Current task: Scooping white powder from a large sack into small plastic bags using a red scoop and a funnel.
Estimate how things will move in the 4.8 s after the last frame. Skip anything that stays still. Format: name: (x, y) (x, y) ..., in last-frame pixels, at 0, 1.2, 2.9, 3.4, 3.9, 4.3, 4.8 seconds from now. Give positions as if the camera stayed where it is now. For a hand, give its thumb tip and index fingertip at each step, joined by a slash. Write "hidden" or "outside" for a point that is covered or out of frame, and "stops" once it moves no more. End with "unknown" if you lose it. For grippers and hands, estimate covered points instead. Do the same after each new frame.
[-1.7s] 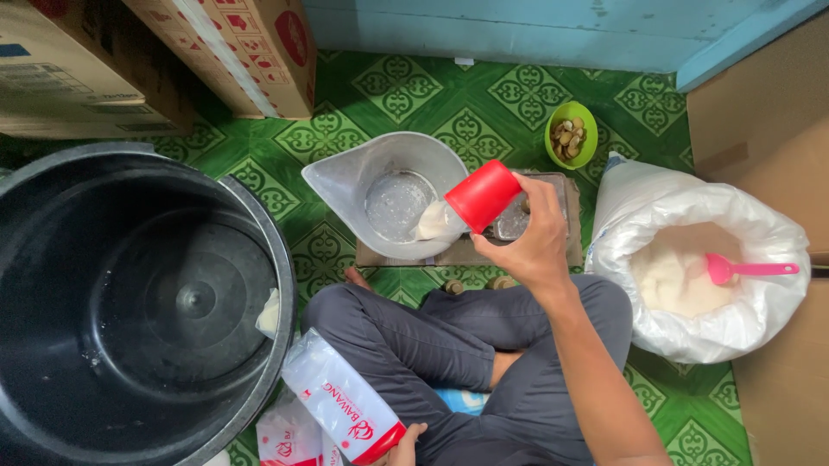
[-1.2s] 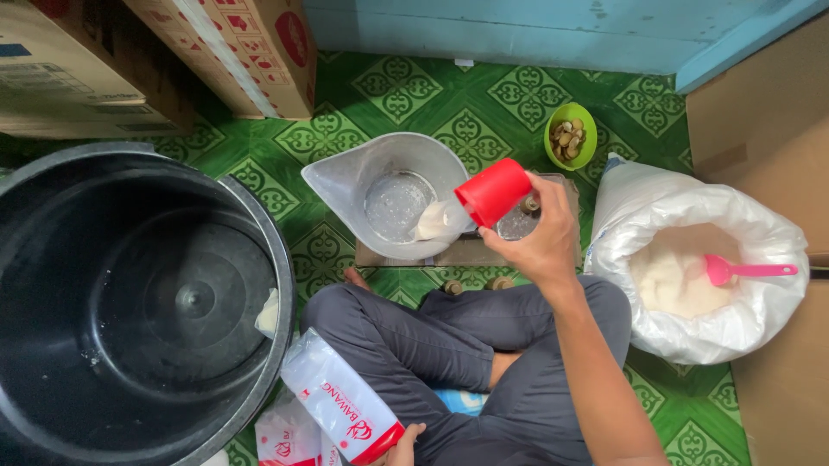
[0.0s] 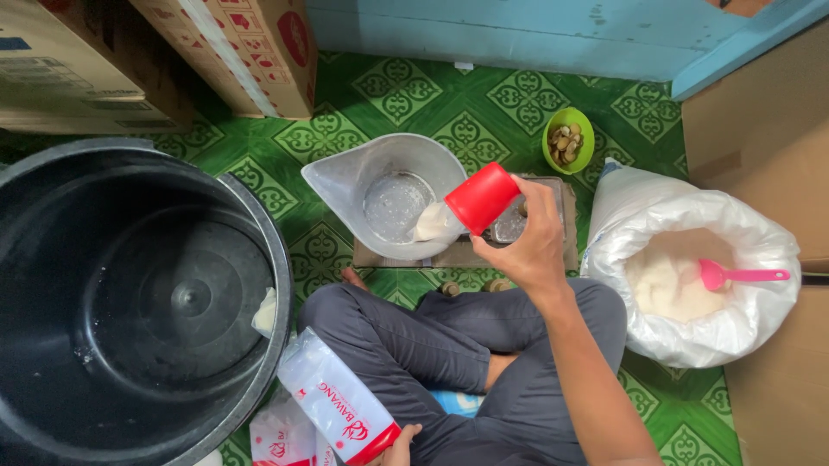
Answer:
red plastic scoop cup: (482, 198) (598, 218) (742, 239) (664, 229) (562, 188) (505, 188) (498, 194)
pack of plastic bags with red print: (338, 396) hidden hidden hidden (325, 382) (334, 393) (336, 398)
right hand: (477, 233)/(512, 176) (590, 241)/(620, 214) (726, 246)/(758, 253) (651, 244)/(688, 232) (557, 223)/(594, 174) (495, 224)/(533, 172) (488, 232)/(527, 175)

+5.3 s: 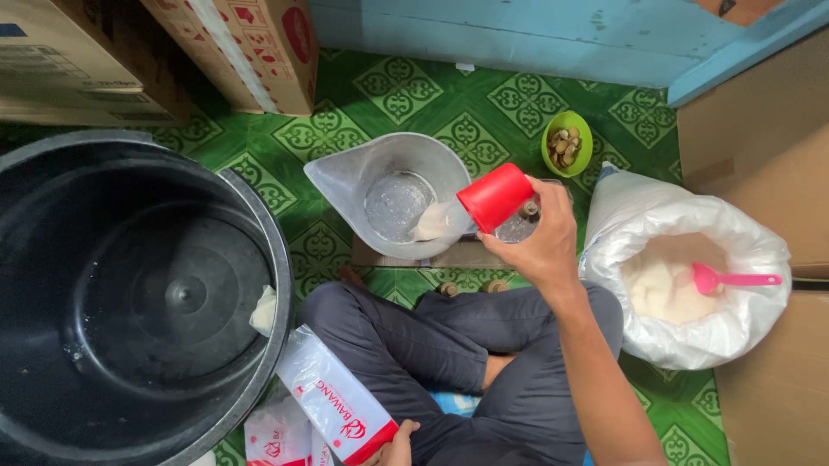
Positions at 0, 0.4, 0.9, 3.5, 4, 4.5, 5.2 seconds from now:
red plastic scoop cup: (495, 197) (494, 197) (490, 197) (746, 236) (704, 219) (577, 202) (484, 190)
pack of plastic bags with red print: (335, 395) (336, 395) (339, 394) hidden hidden (343, 372) (339, 376)
right hand: (485, 234)/(523, 179) (485, 233)/(522, 178) (484, 231)/(520, 175) (733, 246)/(765, 246) (700, 241)/(725, 222) (577, 233)/(605, 192) (476, 228)/(514, 170)

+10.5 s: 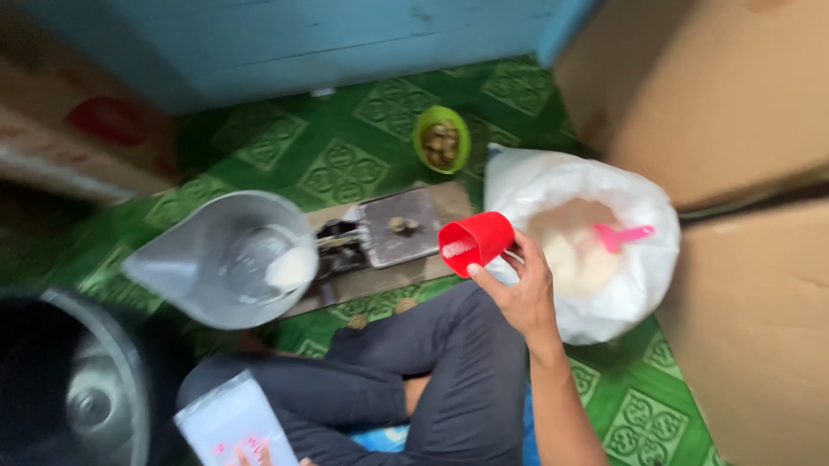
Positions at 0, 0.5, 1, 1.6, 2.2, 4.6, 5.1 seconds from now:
red plastic scoop cup: (475, 242) (315, 258) (290, 265) (283, 267) (273, 270) (623, 227) (598, 230)
right hand: (478, 271)/(504, 232) (318, 295)/(338, 233) (297, 301)/(307, 244) (291, 303)/(298, 246) (287, 303)/(286, 245) (602, 239)/(645, 233) (586, 246)/(624, 235)

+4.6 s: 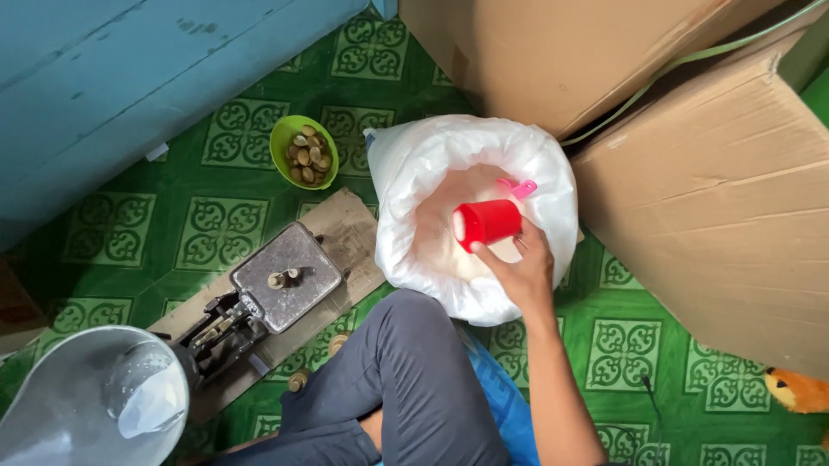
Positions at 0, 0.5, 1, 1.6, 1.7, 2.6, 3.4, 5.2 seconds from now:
red plastic scoop cup: (487, 223) (459, 240) (270, 349) (112, 439) (107, 444) (91, 461) (100, 457) (463, 232)
right hand: (469, 247)/(513, 217) (449, 267)/(490, 232) (285, 383)/(294, 321) outside/(120, 410) outside/(111, 417) outside/(87, 437) outside/(97, 431) (442, 255)/(479, 208)

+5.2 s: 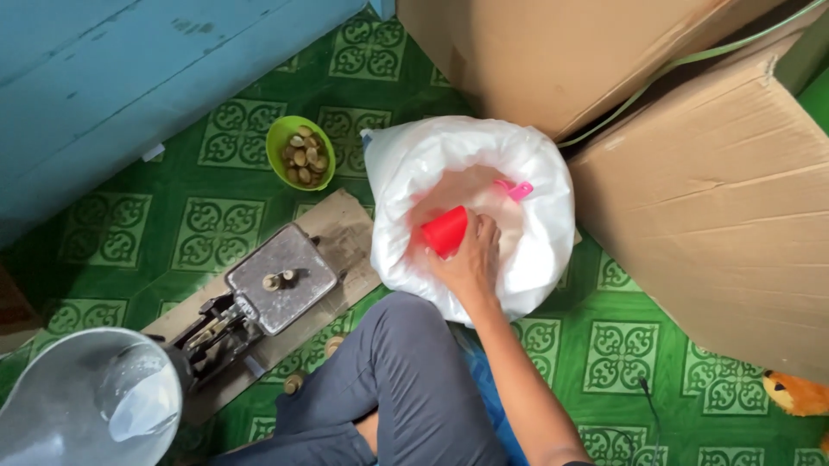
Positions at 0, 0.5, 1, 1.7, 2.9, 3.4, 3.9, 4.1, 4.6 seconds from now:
red plastic scoop cup: (446, 230) (479, 235) (490, 246) (232, 360) outside outside (30, 425) (101, 393) (378, 268)
right hand: (424, 253)/(462, 207) (466, 255)/(507, 220) (483, 269)/(521, 232) (244, 390)/(255, 323) outside outside (54, 460)/(42, 381) (116, 426)/(124, 349) (372, 298)/(407, 246)

